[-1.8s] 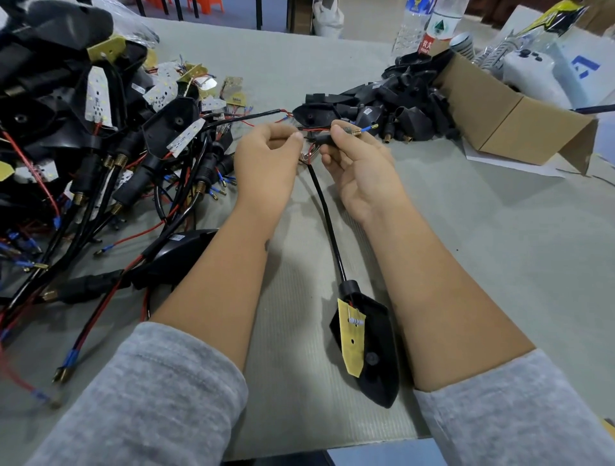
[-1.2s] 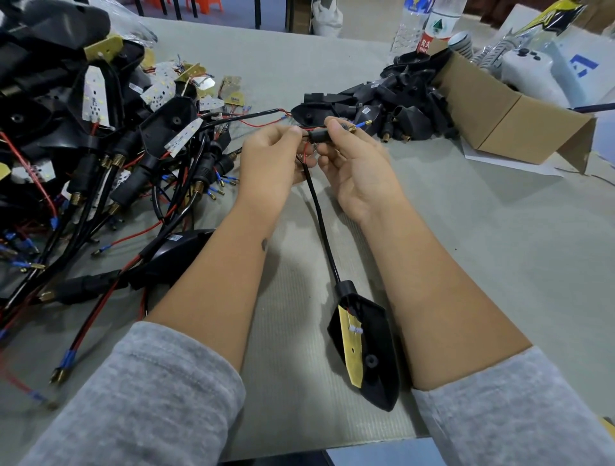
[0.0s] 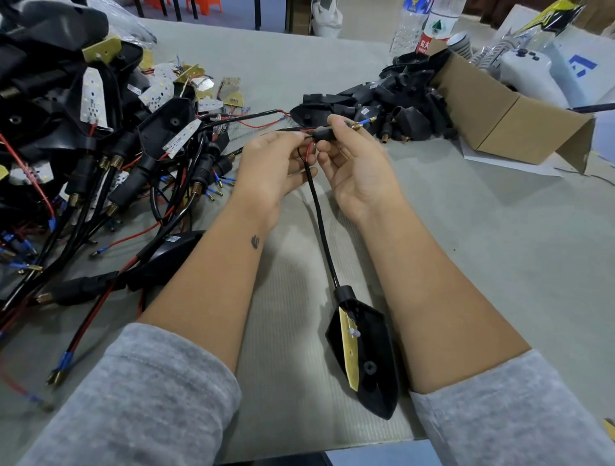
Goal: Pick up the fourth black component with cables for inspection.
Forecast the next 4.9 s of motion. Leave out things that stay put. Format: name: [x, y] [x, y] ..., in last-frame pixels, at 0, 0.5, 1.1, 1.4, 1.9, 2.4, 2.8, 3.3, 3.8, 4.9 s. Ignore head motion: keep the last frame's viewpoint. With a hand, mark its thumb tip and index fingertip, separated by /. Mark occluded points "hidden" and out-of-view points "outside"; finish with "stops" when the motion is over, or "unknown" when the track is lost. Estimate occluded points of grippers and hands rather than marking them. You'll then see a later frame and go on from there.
black turn signal with LED board and cable: [362, 350] [366, 348] [350, 333] [322, 303] [293, 308] [292, 308] [292, 309] [294, 276] [304, 260] [297, 224]
left hand: [300, 138]/[310, 139] [310, 143]/[310, 145] [318, 150]/[320, 146] [310, 146]/[322, 140] [304, 157]/[315, 152] [313, 164]/[300, 134] [301, 156]/[299, 133] [319, 154]/[335, 166] [330, 154]/[339, 180] [331, 165]/[340, 182]
right hand: [329, 124]/[331, 123] [329, 125]/[332, 124] [339, 121]/[341, 124] [351, 118]/[352, 120] [330, 125]/[329, 135] [330, 125]/[331, 133] [321, 140]/[319, 132] [345, 120]/[349, 129] [352, 118]/[354, 130] [345, 123]/[346, 129]

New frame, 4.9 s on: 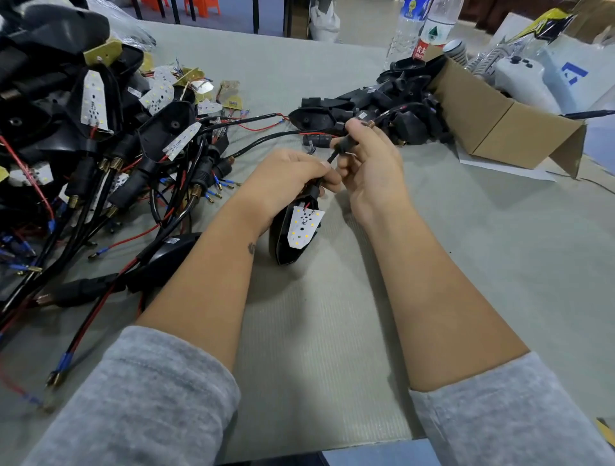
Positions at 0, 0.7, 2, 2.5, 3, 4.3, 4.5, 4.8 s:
black turn signal with LED board and cable: [296, 227] [305, 157] [306, 147] [313, 140] [308, 143] [269, 130] [270, 131] [270, 121]
left hand: [330, 169]/[339, 185] [327, 166]/[315, 142] [292, 140]/[303, 128] [306, 144]/[309, 121] [301, 150]/[314, 137] [243, 117]/[257, 120] [244, 118]/[257, 121] [242, 119]/[262, 121]
right hand: [344, 127]/[344, 133] [373, 117]/[373, 120] [316, 155]/[345, 122] [323, 152]/[362, 121] [334, 137]/[368, 120] [376, 131]/[362, 136] [376, 132]/[365, 135] [378, 135]/[367, 135]

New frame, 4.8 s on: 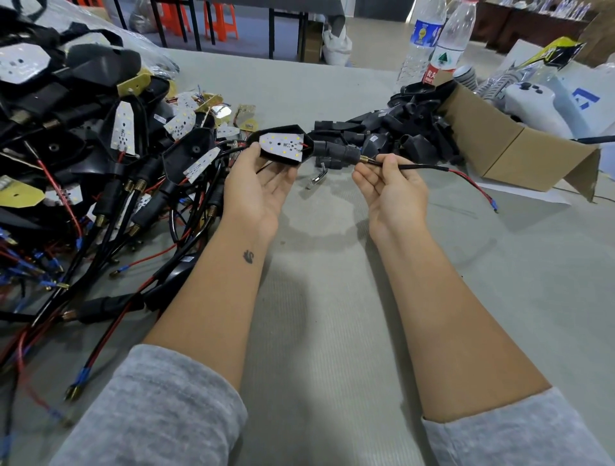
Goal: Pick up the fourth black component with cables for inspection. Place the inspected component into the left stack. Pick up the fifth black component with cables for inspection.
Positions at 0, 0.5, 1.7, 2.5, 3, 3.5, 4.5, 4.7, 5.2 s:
black turn signal with LED board and cable: [284, 145] [257, 127] outside hidden hidden hidden hidden hidden hidden
black turn signal with stalk and wires: [173, 281] [173, 281] [173, 281] [255, 243] [274, 175] [89, 73] hidden hidden hidden
LED board with black and red cable: [266, 164] [266, 164] [266, 164] [266, 164] [266, 164] [266, 164] [266, 164] [271, 163] [307, 189]
left hand: [259, 143]/[277, 145] [301, 150]/[311, 144] [16, 44]/outside [198, 186]/[219, 170] [234, 205]/[213, 226] [124, 95]/[109, 83] [286, 205]/[300, 198] [272, 188]/[282, 185] [282, 187]/[291, 186]
right hand: [389, 158]/[378, 159] [363, 153]/[353, 150] [222, 178]/[206, 178] [267, 255]/[266, 225] [296, 161]/[295, 174] [310, 151]/[291, 165] [312, 182]/[295, 149] [291, 176]/[279, 147] [335, 187]/[328, 179]

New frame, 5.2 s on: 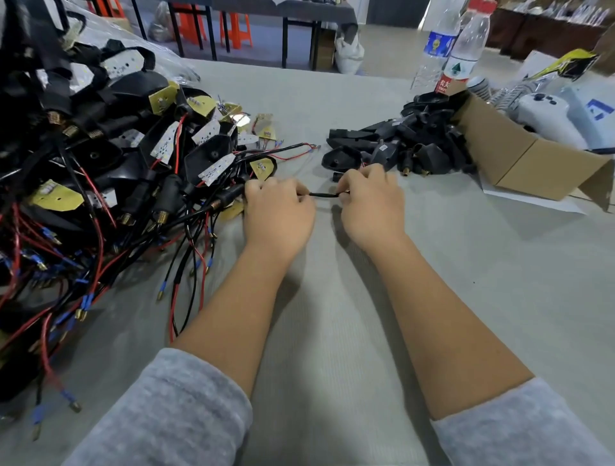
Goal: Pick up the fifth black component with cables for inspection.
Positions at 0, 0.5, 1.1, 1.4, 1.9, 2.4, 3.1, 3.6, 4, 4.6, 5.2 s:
LED board with black and red cable: [325, 195] [341, 197] [373, 179] [376, 211] [379, 184] [364, 143] [430, 167] [429, 182] [410, 171] [399, 162] [395, 168]
black plastic housing shell: hidden [373, 159] [373, 159] [360, 143] [385, 158] [384, 162] [382, 168] [342, 207] [338, 194] [321, 174] [318, 166]
left hand: [299, 192]/[307, 191] [319, 193]/[323, 174] [329, 180]/[331, 184] [360, 219]/[357, 220] [345, 192]/[337, 208] [315, 162]/[322, 148] [362, 224]/[365, 188] [313, 191]/[321, 167] [342, 210]/[337, 188] [329, 189]/[329, 164] [304, 172]/[302, 159]
right hand: [349, 193]/[343, 185] [383, 174]/[383, 159] [397, 164]/[397, 158] [389, 162]/[372, 153] [418, 165]/[396, 163] [372, 162]/[371, 154] [438, 157]/[415, 155] [443, 159]/[413, 185] [408, 150]/[387, 164] [362, 158]/[350, 159] [354, 164]/[346, 164]

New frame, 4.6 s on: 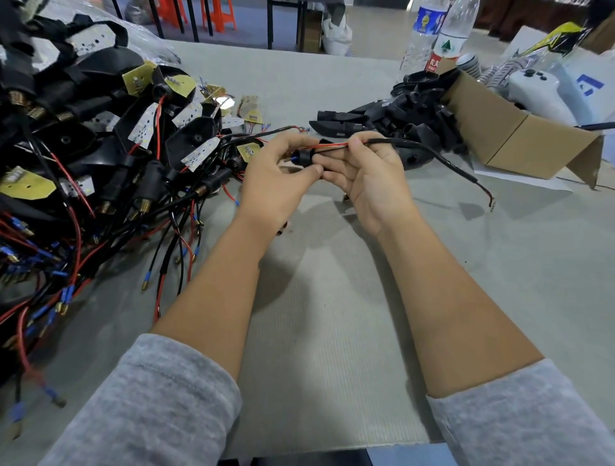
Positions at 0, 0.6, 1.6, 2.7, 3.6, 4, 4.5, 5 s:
LED board with black and red cable: [389, 141] [385, 147] [389, 150] [391, 153] [331, 131] [329, 148] [288, 148] [263, 137]
black plastic housing shell: [309, 156] [306, 148] [319, 145] [329, 164] [315, 142] [318, 143] [323, 150] [320, 145]
left hand: [318, 172]/[318, 146] [293, 155]/[290, 141] [301, 158]/[295, 140] [310, 151]/[284, 141] [243, 133]/[267, 133] [285, 138]/[296, 133] [290, 139]/[310, 136] [287, 136]/[305, 132]
right hand: [351, 139]/[339, 140] [344, 145]/[335, 144] [343, 152]/[345, 153] [329, 158]/[339, 154] [370, 135]/[366, 137] [354, 135]/[347, 150] [355, 134]/[345, 142] [336, 150]/[333, 151]

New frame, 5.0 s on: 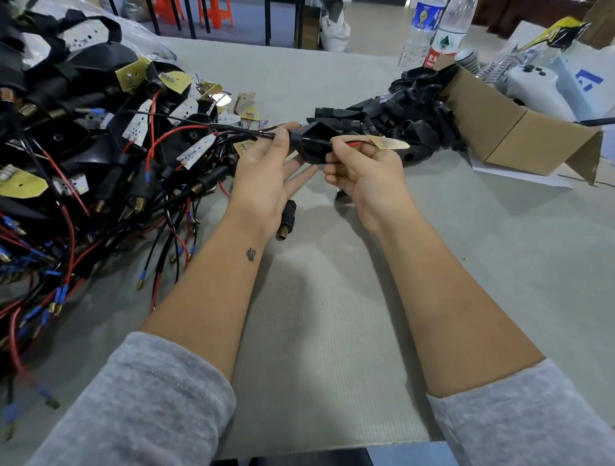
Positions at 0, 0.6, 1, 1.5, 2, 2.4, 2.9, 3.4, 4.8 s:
LED board with black and red cable: [259, 134] [238, 137] [228, 140] [240, 145] [231, 142] [229, 149] [242, 146] [238, 150] [236, 152]
black plastic housing shell: [317, 142] [309, 138] [290, 137] [307, 140] [307, 148] [309, 154] [318, 153] [316, 156] [318, 164]
left hand: [284, 133]/[301, 129] [259, 129]/[277, 131] [248, 130]/[266, 131] [271, 133]/[286, 130] [269, 132]/[276, 141] [282, 143]/[279, 140] [286, 139]/[293, 142] [286, 144]/[285, 142] [296, 147]/[301, 146]
right hand: [333, 147]/[331, 148] [352, 165]/[372, 132] [359, 138]/[355, 141] [337, 147]/[335, 145] [340, 139]/[342, 134] [334, 148]/[342, 137] [340, 146]/[349, 142] [332, 150]/[347, 144] [324, 153]/[329, 153]

